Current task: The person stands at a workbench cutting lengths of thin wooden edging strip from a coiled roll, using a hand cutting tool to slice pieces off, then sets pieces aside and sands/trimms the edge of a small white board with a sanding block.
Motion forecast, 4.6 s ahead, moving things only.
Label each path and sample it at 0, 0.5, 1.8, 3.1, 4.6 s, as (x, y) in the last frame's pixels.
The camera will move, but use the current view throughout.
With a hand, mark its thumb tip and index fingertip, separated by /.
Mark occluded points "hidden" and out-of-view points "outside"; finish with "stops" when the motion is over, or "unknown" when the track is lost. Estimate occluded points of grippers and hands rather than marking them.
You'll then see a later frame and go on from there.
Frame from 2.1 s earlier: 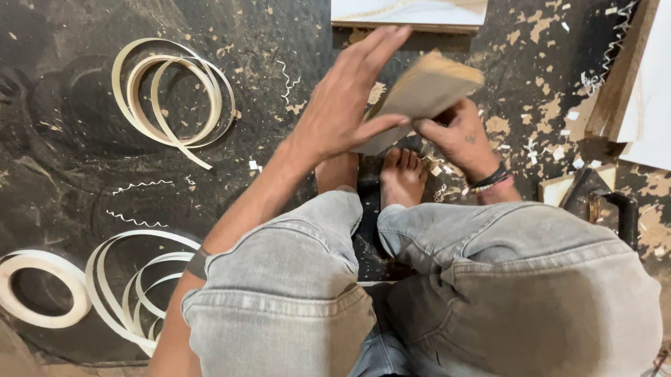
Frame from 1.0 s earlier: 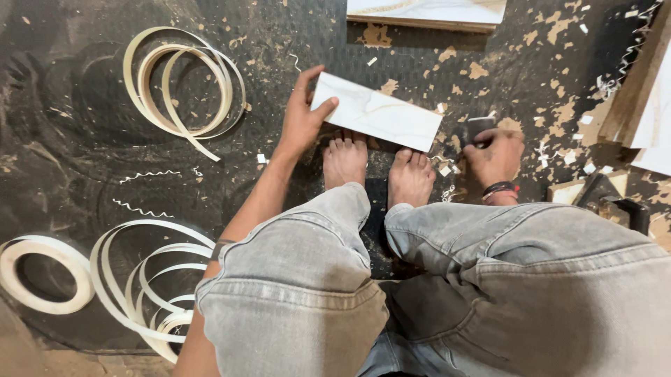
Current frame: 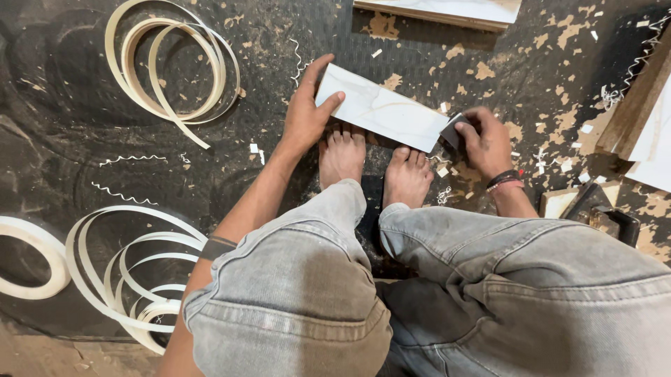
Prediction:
small white marble-patterned board: (382, 107) (392, 105) (662, 83) hidden hidden
small white board with gold veins: (438, 9) (438, 9) (438, 9) (438, 9) (400, 80)
flat metal plane blade: (455, 133) (456, 122) (474, 149) stops
left hand: (342, 97)/(329, 56) (360, 93)/(348, 44) (308, 91)/(304, 64) (199, 135)/(201, 113) (274, 171)/(272, 159)
right hand: (462, 124)/(466, 115) (452, 115)/(447, 107) (593, 106)/outside (515, 112)/(533, 97) (451, 93)/(441, 79)

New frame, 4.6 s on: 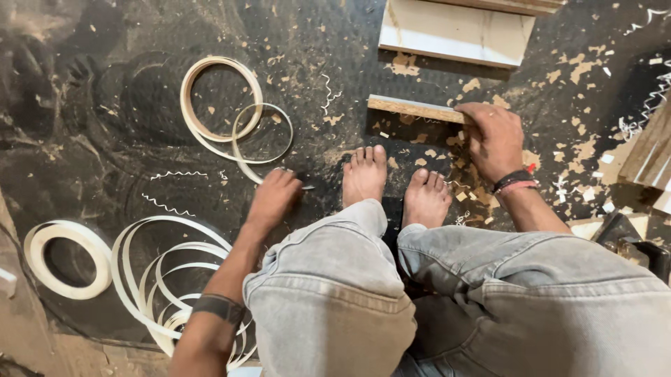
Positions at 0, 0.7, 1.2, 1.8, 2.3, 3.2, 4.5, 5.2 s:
small white board with gold veins: (421, 110) (424, 120) (421, 121) (417, 122) (427, 121) (417, 120) (411, 122) (407, 121)
black clothes iron: (632, 243) (632, 243) (632, 243) (632, 243) (632, 243) (588, 216) (392, 125) (477, 127)
left hand: (302, 191)/(301, 181) (430, 126)/(426, 109) (358, 125)/(364, 98) (450, 141)/(479, 125) (440, 126)/(443, 119) (444, 124)/(444, 113) (354, 118)/(355, 108) (355, 117)/(355, 109)
right hand: (471, 123)/(461, 109) (433, 134)/(439, 120) (478, 132)/(485, 120) (483, 131)/(487, 116) (488, 132)/(492, 115) (622, 222)/(611, 222) (394, 91)/(412, 83) (504, 90)/(514, 87)

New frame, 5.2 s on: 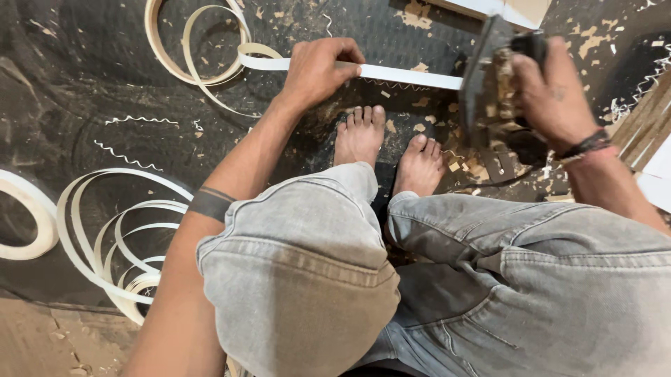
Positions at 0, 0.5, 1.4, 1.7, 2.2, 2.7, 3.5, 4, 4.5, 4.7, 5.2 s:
small white board with gold veins: (419, 80) (429, 82) (429, 82) (429, 82) (429, 82) (423, 85) (427, 84) (404, 77) (417, 86) stops
black clothes iron: (501, 92) (394, 79) (380, 77) (386, 78) (398, 77) (529, 105) (603, 214) stops
left hand: (357, 70)/(357, 61) (351, 66)/(346, 60) (289, 74)/(287, 63) (293, 67)/(291, 42) (324, 70)/(331, 42) (353, 82)/(357, 66) (352, 82)/(358, 66) (369, 79)/(379, 57) (390, 91)/(391, 60) (412, 95)/(409, 38) (398, 47)/(390, 36)
right hand: (519, 56)/(528, 55) (395, 45)/(412, 39) (383, 42)/(399, 36) (382, 44)/(402, 39) (396, 51)/(414, 46) (544, 78)/(550, 78) (536, 164)/(561, 150) (426, 86)/(430, 74) (444, 59)/(454, 83) (459, 62)/(464, 83) (463, 65)/(466, 84)

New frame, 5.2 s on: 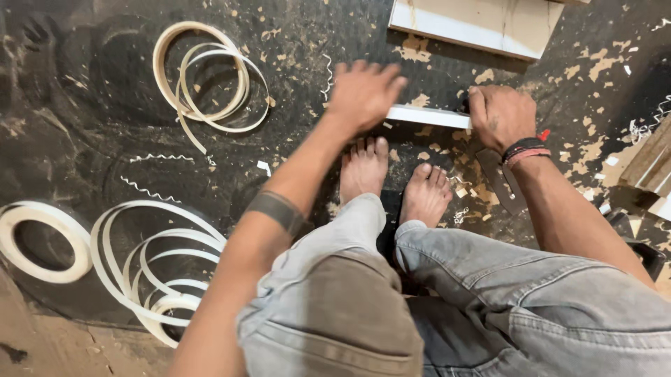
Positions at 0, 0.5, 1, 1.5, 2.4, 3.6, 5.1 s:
small white board with gold veins: (425, 115) (421, 118) (425, 118) (427, 118) (439, 120) (387, 118) (414, 121)
flat metal plane blade: (500, 181) (500, 181) (500, 181) (500, 181) (500, 181) (467, 168) (470, 152)
left hand: (404, 78)/(396, 65) (381, 90)/(373, 96) (387, 88)/(375, 96) (388, 87)/(375, 95) (398, 136)/(389, 107) (351, 90)/(341, 52) (388, 97)/(385, 47)
right hand: (475, 91)/(479, 109) (407, 86)/(420, 105) (535, 82)/(505, 102) (508, 125)/(506, 125) (457, 128)/(456, 120) (474, 159)/(473, 145) (450, 159)/(479, 127)

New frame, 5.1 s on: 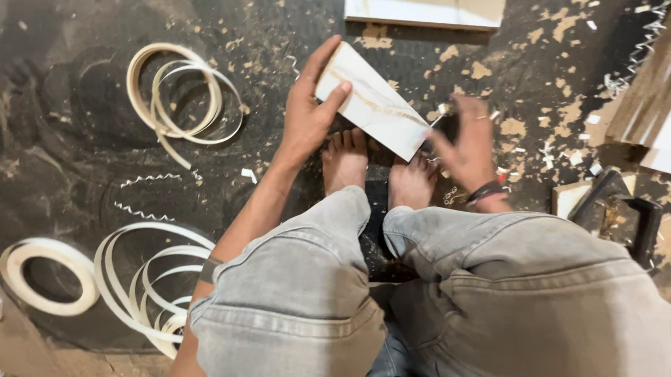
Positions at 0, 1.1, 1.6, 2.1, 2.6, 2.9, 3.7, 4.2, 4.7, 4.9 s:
small white laminated board: (425, 13) (425, 13) outside (425, 79) (398, 73) (389, 75) (402, 91) (411, 88) (414, 91) (414, 94)
flat metal plane blade: (446, 128) (457, 144) stops
left hand: (349, 83)/(337, 34) (258, 146)/(265, 128) (182, 134)/(164, 128) (49, 68)/(30, 44) (271, 120)/(248, 103) (293, 120)/(268, 102) (391, 95)/(399, 77) (348, 96)/(346, 75) (418, 106)/(431, 83) (418, 102)/(428, 86)

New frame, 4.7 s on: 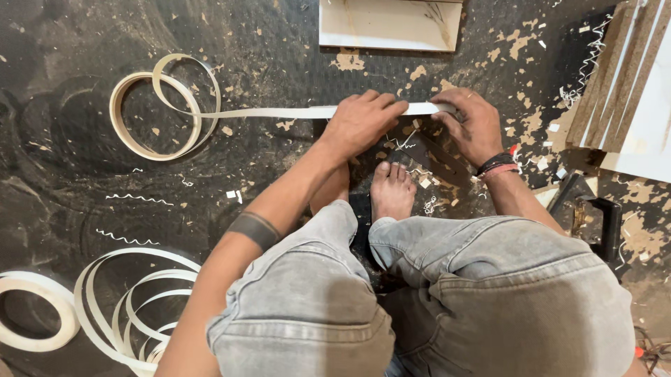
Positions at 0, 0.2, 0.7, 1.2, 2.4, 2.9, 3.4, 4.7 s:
black clothes iron: (585, 209) (585, 209) (585, 209) (533, 182) (426, 129) (401, 125) (311, 125) (311, 126)
left hand: (392, 123)/(403, 102) (391, 119)/(399, 105) (394, 121)/(398, 107) (398, 118)/(399, 107) (344, 117)/(340, 107) (342, 118)/(338, 107) (310, 104)/(305, 98) (291, 108)/(290, 97)
right hand: (434, 115)/(436, 99) (435, 117)/(435, 102) (616, 186)/(626, 187) (577, 152)/(558, 171) (459, 72)/(459, 83) (425, 77)/(435, 79) (330, 73)/(353, 75) (326, 72)/(350, 70)

